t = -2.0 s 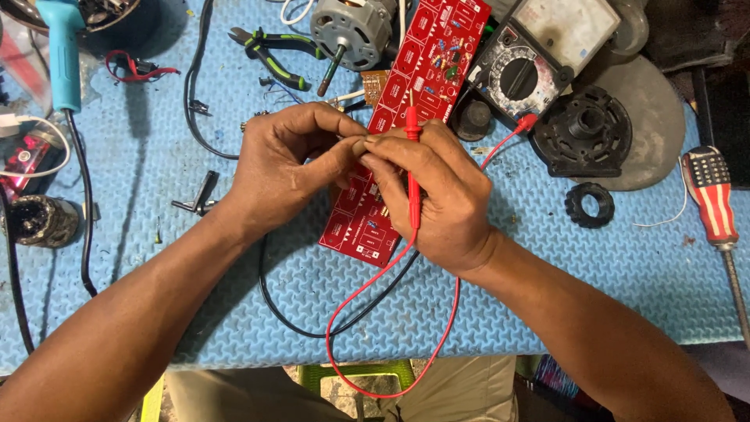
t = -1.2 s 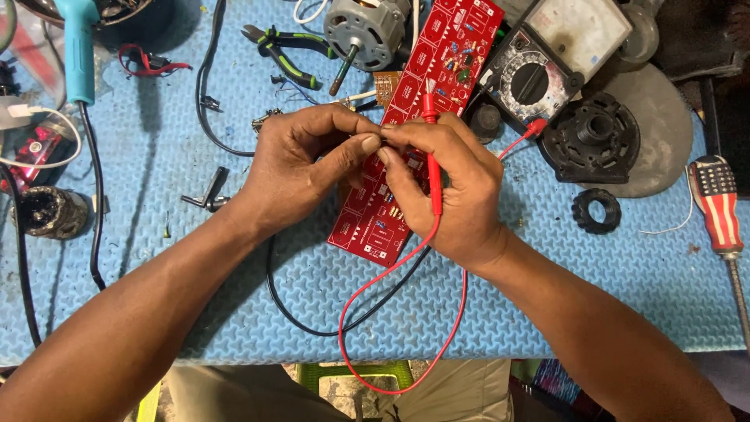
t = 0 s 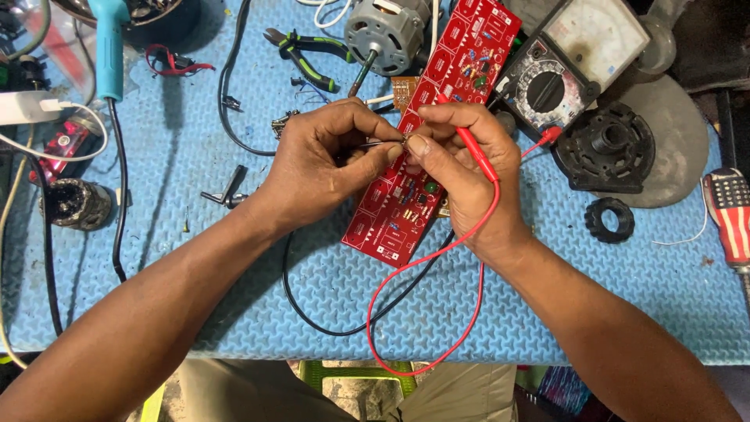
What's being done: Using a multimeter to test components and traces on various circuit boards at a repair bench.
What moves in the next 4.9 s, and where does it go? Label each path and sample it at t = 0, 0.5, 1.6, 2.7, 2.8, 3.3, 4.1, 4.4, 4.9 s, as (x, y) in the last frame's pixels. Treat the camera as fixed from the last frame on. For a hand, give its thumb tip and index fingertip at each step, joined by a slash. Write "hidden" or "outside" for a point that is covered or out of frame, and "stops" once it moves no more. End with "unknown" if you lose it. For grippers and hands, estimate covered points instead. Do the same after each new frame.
red multimeter probe: (473, 145) (469, 143) (459, 157) (456, 161) (454, 161) (451, 164) stops
black multimeter probe with lead: (355, 147) (354, 144) (347, 144) (340, 141) stops
small electronic component with wire legs: (403, 142) (402, 142) (397, 139) (387, 131) stops
left hand: (396, 148)/(399, 143) (390, 146)/(397, 146) (388, 144)/(383, 145) (379, 137)/(377, 138) stops
right hand: (413, 145)/(424, 116) (413, 148)/(423, 116) (401, 156)/(414, 132) (426, 153)/(421, 131) (426, 153)/(420, 131) (420, 153)/(413, 136) stops

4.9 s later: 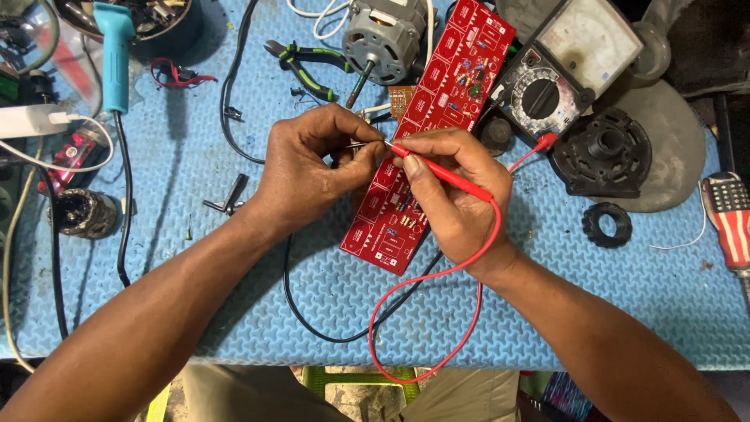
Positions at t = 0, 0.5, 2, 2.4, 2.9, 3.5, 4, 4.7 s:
red multimeter probe: (442, 172) (443, 173) (454, 168) (450, 168) (503, 128) (528, 108) (487, 136) (493, 125)
black multimeter probe with lead: (340, 149) (339, 149) (338, 145) (339, 149) (302, 142) (316, 140) (353, 167) (267, 176)
long red circuit board: (430, 132) (430, 132) (430, 132) (430, 132) (430, 132) (430, 132) (422, 138) (332, 107)
left hand: (376, 148)/(376, 146) (376, 150)/(375, 146) (377, 145)/(373, 140) (380, 148)/(376, 144) (297, 151)/(300, 142) (348, 140)/(358, 130) (384, 173)/(383, 168) (293, 116)/(294, 122)
right hand: (412, 161)/(403, 145) (411, 161)/(406, 146) (425, 154)/(410, 142) (420, 154)/(405, 143) (475, 99)/(454, 89) (503, 77)/(496, 90) (446, 139)/(461, 123) (462, 123)/(474, 99)

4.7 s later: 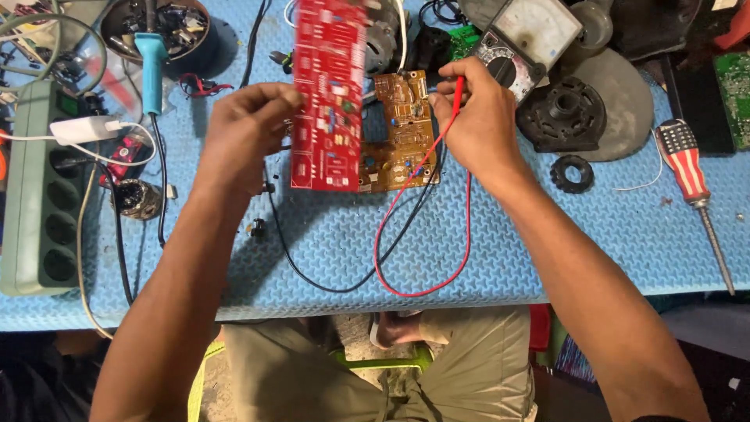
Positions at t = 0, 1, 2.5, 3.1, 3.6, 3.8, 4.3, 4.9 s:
red multimeter probe: (458, 94) (464, 91) (467, 90) (459, 119) (459, 103) stops
black multimeter probe with lead: (281, 149) (352, 113) (368, 76) (386, 104) stops
long red circuit board: (328, 91) (310, 71) stops
left hand: (298, 100)/(299, 104) (362, 108)/(372, 105) (390, 68)/(386, 68) (402, 101)/(401, 95) stops
right hand: (433, 95)/(440, 75) (426, 89)/(439, 72) (429, 83)/(434, 73) (445, 113)/(433, 89) (443, 100)/(437, 96) stops

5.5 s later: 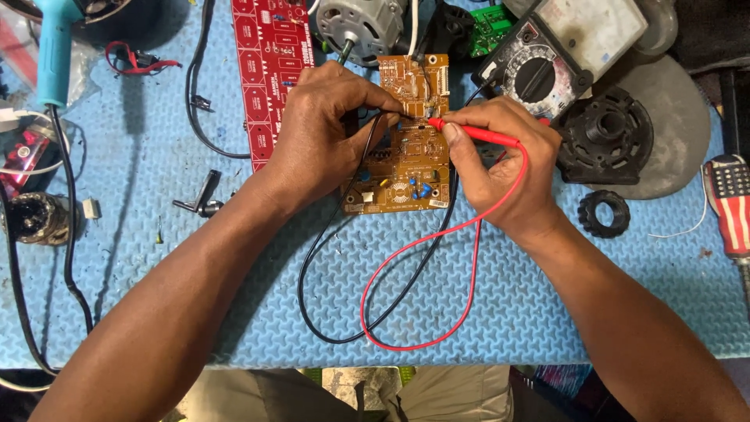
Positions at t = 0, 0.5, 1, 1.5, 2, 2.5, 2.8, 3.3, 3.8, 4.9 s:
right hand: (449, 123)/(446, 125) (445, 122)/(445, 127) (448, 126)/(445, 127) (447, 124)/(446, 130) (449, 126)/(445, 128) (447, 125)/(447, 130) (451, 125)/(446, 124) (451, 123)/(446, 124) (457, 123)/(450, 113) (442, 121)/(437, 113)

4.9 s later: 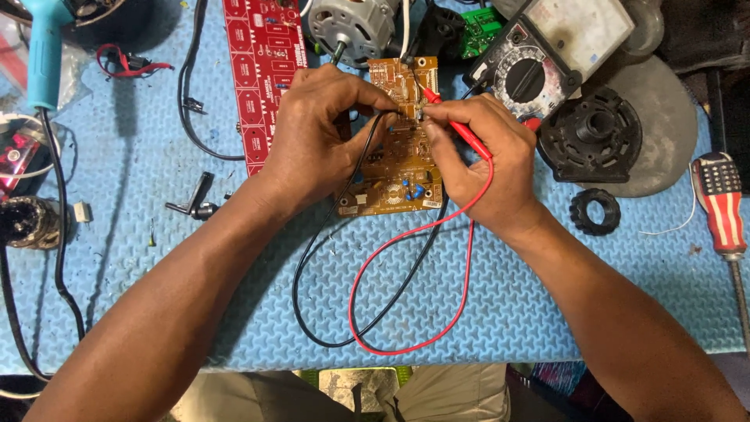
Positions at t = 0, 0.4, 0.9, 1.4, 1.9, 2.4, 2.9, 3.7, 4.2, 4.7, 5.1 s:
red multimeter probe: (459, 127) (464, 131) (465, 131) (467, 132) (467, 134) (466, 134) (466, 134) (465, 134) (455, 136) (452, 142) (466, 136)
right hand: (432, 121)/(427, 114) (442, 124)/(426, 103) (447, 124)/(438, 118) (447, 125)/(442, 119) (443, 126)/(440, 126) (446, 126)/(442, 128) (444, 127)/(440, 129) (447, 128)/(440, 127) (435, 129)/(429, 125) (432, 136)/(422, 133) (447, 126)/(438, 126)

